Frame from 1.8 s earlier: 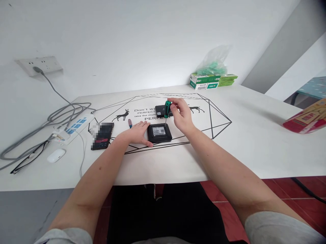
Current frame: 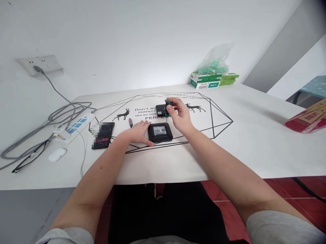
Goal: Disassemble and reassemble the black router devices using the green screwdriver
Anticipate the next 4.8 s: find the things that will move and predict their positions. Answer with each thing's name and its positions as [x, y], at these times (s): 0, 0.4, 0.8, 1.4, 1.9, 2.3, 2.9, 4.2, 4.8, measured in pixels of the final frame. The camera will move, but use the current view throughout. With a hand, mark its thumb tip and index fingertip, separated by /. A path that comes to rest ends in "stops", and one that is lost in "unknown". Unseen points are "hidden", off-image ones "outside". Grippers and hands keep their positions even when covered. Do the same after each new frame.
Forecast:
green-handled screwdriver: [168, 110] [168, 110] [168, 110] [167, 111] [167, 111] [167, 110] [168, 110] [157, 120] [160, 120]
right hand: [167, 106]/[166, 101] [172, 103]/[165, 99] [167, 106]/[169, 102] [170, 104]/[165, 101] [163, 109]/[165, 102] [169, 105]/[166, 100] [167, 107]/[167, 101] [159, 115]/[154, 110] [159, 115]/[160, 110]

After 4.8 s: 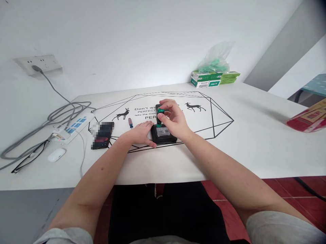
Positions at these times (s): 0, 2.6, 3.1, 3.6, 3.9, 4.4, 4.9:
green-handled screwdriver: [159, 119] [157, 120] [156, 120] [156, 120] [156, 120] [160, 109] [157, 108]
right hand: [158, 114]/[160, 110] [158, 115]/[154, 112] [158, 116]/[151, 110] [157, 118]/[152, 111] [152, 122]/[153, 111] [158, 108]/[160, 97] [154, 108]/[156, 97]

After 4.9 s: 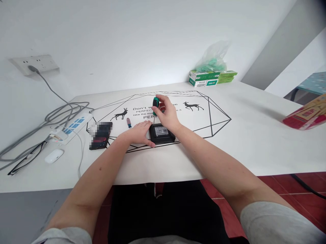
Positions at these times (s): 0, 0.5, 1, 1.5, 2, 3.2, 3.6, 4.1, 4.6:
right hand: [152, 108]/[154, 96] [155, 104]/[149, 100] [149, 107]/[155, 101] [151, 106]/[150, 100] [154, 103]/[153, 99] [151, 107]/[151, 99] [150, 109]/[150, 100] stops

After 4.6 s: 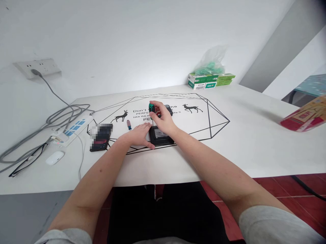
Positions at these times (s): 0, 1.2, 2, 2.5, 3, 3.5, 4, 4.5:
green-handled screwdriver: [152, 112] hidden [179, 123] stops
black router box: [161, 136] [161, 136] [151, 124] [147, 123] [146, 117] [146, 114] stops
left hand: [156, 149]/[154, 124] [156, 149]/[152, 125] [156, 140]/[153, 120] [147, 131]/[140, 113] [141, 124]/[140, 115] [138, 128]/[136, 120] [133, 127]/[137, 120] [139, 123]/[139, 118]
right hand: [151, 113]/[149, 103] [173, 118]/[174, 116] [145, 130]/[146, 110] [152, 132]/[149, 121] [155, 121]/[152, 121] [149, 118]/[150, 112] [156, 119]/[158, 107] [162, 116]/[163, 99]

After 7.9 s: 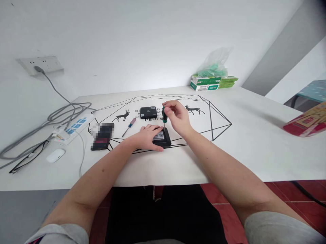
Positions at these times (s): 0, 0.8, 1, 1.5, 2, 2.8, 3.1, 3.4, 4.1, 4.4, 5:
green-handled screwdriver: [165, 115] [165, 114] [167, 113] stops
left hand: [164, 151]/[165, 129] [157, 150]/[157, 126] stops
right hand: [164, 108]/[165, 108] [170, 108]/[163, 107] [160, 111]/[167, 105] [171, 109]/[165, 105] [160, 111]/[167, 105] [169, 108]/[166, 105] [161, 111]/[168, 105] [168, 111]/[166, 102] [164, 110]/[166, 103] [167, 108]/[170, 100] [166, 110]/[165, 103]

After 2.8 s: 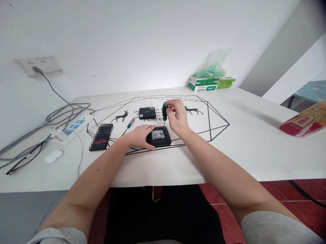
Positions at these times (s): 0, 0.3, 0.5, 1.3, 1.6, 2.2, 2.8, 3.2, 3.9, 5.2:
right hand: [168, 109]/[164, 105] [160, 112]/[166, 105] [166, 111]/[164, 103] [163, 111]/[165, 103] [165, 109]/[169, 101] [164, 111]/[163, 103] [165, 110]/[166, 101] stops

